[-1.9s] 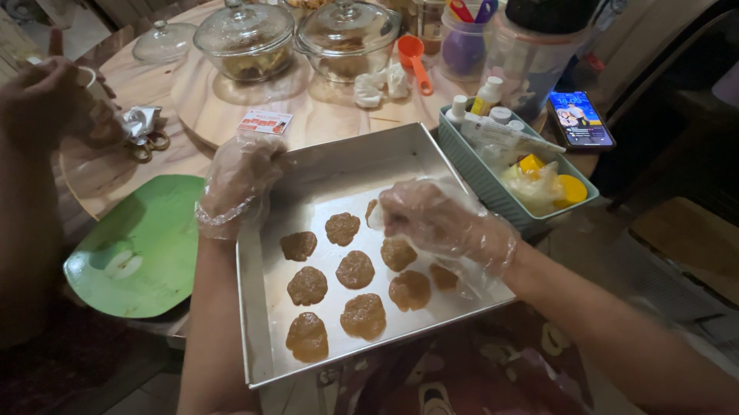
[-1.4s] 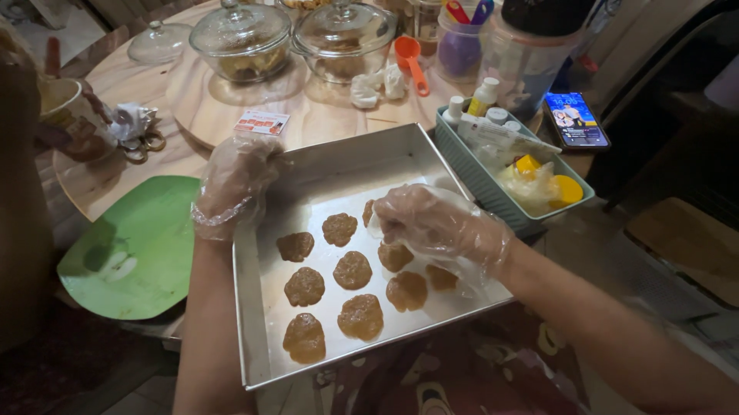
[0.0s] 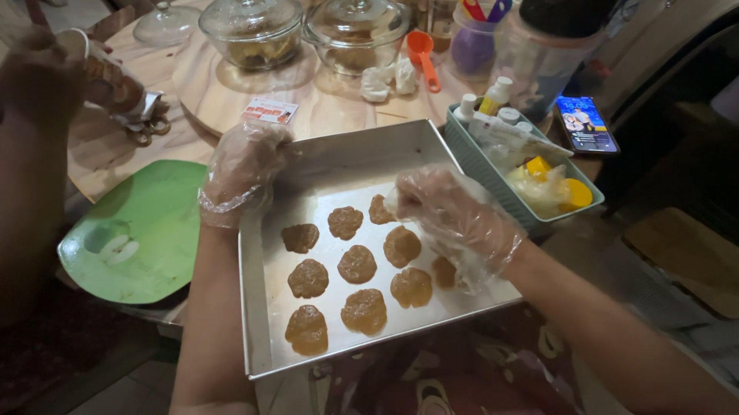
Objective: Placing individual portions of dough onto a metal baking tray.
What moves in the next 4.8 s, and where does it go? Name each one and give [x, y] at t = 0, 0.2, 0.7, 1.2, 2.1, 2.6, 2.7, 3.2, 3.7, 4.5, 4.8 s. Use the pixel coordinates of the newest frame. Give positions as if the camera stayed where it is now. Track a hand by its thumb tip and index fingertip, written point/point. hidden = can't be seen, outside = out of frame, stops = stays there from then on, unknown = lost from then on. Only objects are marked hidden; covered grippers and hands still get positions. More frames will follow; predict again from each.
small white tissue wad: [391, 203] [391, 207] hidden hidden hidden hidden [411, 222] hidden hidden hidden hidden
left hand: [285, 150]/[294, 138] [288, 154]/[294, 140] [284, 150]/[285, 140] [283, 147]/[282, 142] [278, 138]/[281, 151] [291, 147]/[287, 139] [294, 149]/[294, 134] [295, 149]/[292, 138] [283, 143]/[286, 143] [67, 51]/[72, 50] [73, 44]/[77, 42]
right hand: [402, 208]/[402, 212] [402, 210]/[403, 214] [435, 210]/[433, 209] [446, 213]/[441, 210] [443, 214]/[450, 227] [426, 228]/[438, 230] [428, 227]/[437, 232] [421, 207]/[439, 224] [420, 160]/[416, 162] [435, 163]/[424, 182] [439, 160]/[419, 167]

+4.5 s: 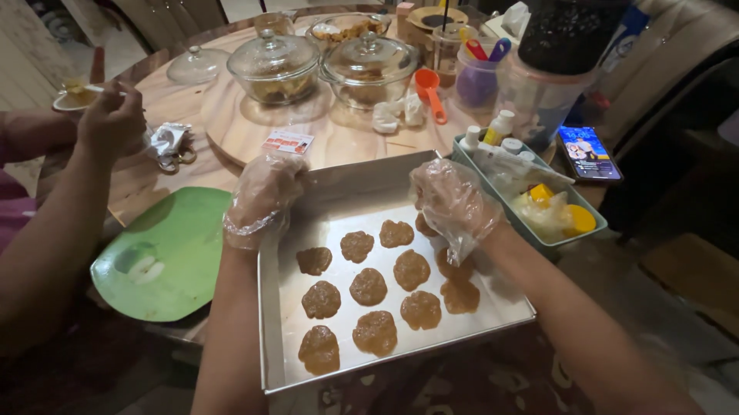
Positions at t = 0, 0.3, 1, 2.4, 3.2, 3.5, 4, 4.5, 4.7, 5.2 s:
left hand: [107, 85]/[111, 84] [113, 80]/[117, 78] [137, 82]/[145, 85] [293, 173]/[299, 171] [308, 173]/[301, 169] [293, 173]/[294, 172] [301, 180]/[309, 167] [305, 179]/[304, 166] [292, 175]/[295, 172] [293, 172]/[290, 172]
right hand: [437, 184]/[427, 202] [441, 181]/[421, 187] [425, 174]/[413, 178] [403, 179]/[411, 196] [437, 211]/[388, 189] [393, 205]/[384, 209] [398, 204]/[384, 202] [428, 184]/[411, 183] [411, 187]/[401, 189] [401, 192]/[399, 210]

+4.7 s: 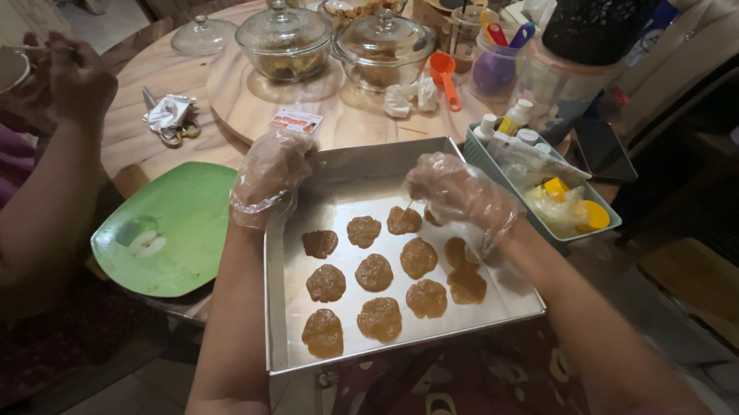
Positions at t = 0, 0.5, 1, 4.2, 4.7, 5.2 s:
right hand: [427, 179]/[417, 180] [415, 184]/[413, 201] [413, 190]/[409, 207] [414, 163]/[418, 170] [413, 196]/[402, 200] [399, 190]/[412, 197]

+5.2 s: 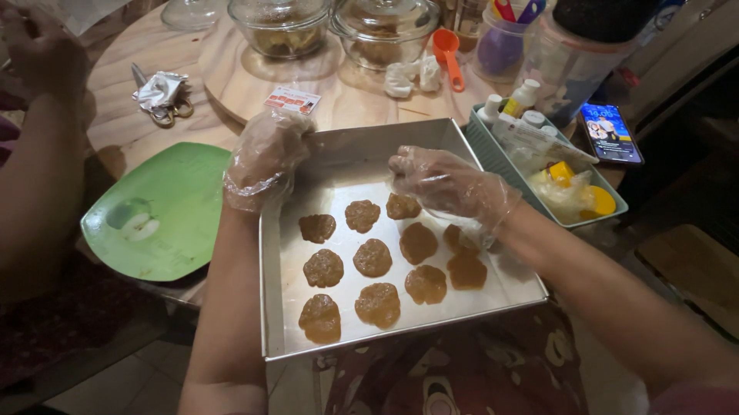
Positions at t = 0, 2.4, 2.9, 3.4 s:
left hand: [310, 143]/[309, 142] [290, 128]/[290, 121] [312, 137]/[311, 137] [300, 131]/[310, 138]
right hand: [399, 173]/[412, 180] [411, 182]/[401, 184] [396, 173]/[397, 177] [393, 195]/[397, 199]

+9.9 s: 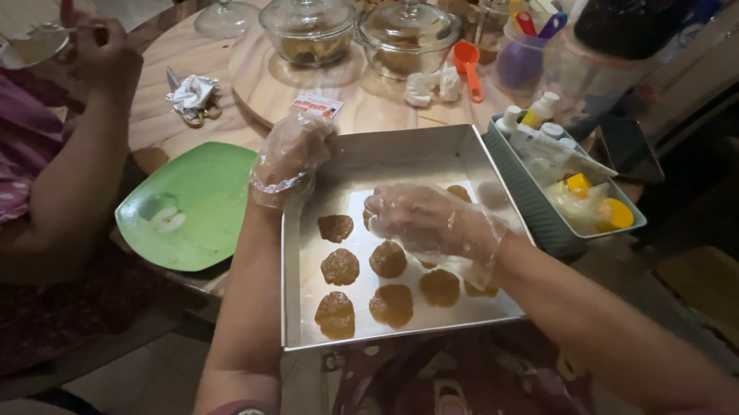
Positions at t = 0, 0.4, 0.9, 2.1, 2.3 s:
left hand: [327, 144]/[327, 148] [333, 138]/[333, 141] [336, 150]/[335, 154] [314, 128]/[319, 135] [317, 115]/[321, 112]
right hand: [382, 215]/[391, 223] [404, 236]/[391, 236] [396, 224]/[395, 241] [397, 200]/[394, 193] [390, 210]/[397, 223]

